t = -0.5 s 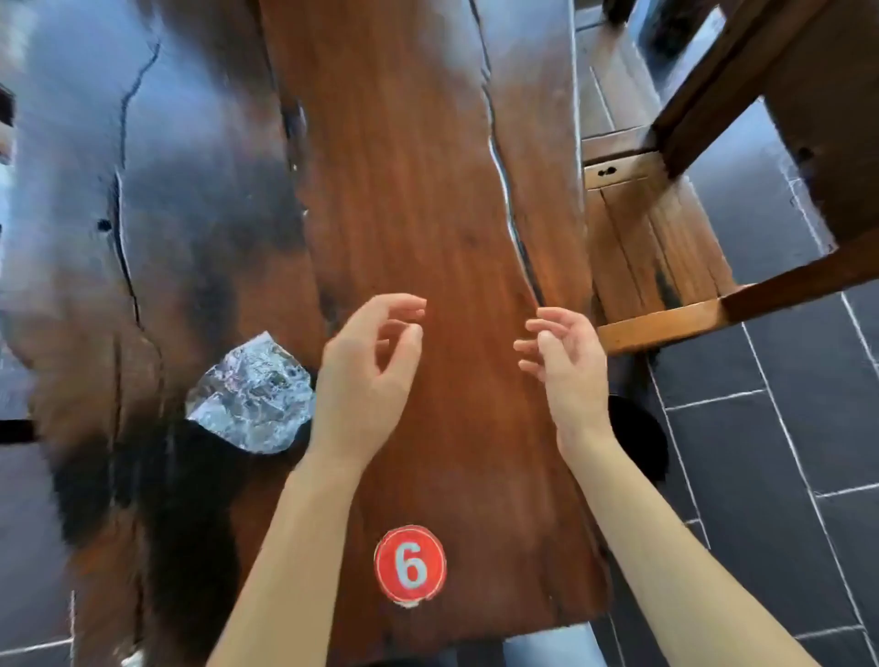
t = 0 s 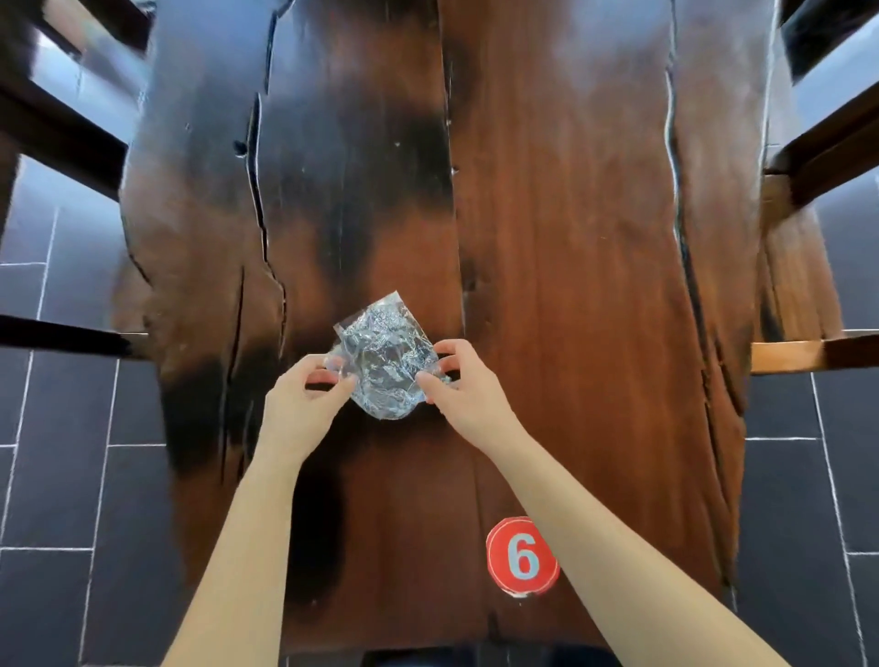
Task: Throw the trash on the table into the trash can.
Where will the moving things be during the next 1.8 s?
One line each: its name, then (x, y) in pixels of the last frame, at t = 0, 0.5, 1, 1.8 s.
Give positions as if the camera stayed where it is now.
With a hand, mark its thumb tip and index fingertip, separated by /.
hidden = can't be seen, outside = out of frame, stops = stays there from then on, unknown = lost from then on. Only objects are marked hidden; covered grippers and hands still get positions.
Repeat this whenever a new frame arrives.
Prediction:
crumpled clear plastic wrapper: (387, 358) (515, 360) outside (782, 475)
left hand: (356, 379)/(352, 368) (455, 363)/(458, 361) (858, 462)/(872, 467) (759, 473)/(712, 460)
right hand: (417, 373)/(432, 346) (539, 392)/(558, 377) (853, 514)/(856, 502) (804, 533)/(792, 518)

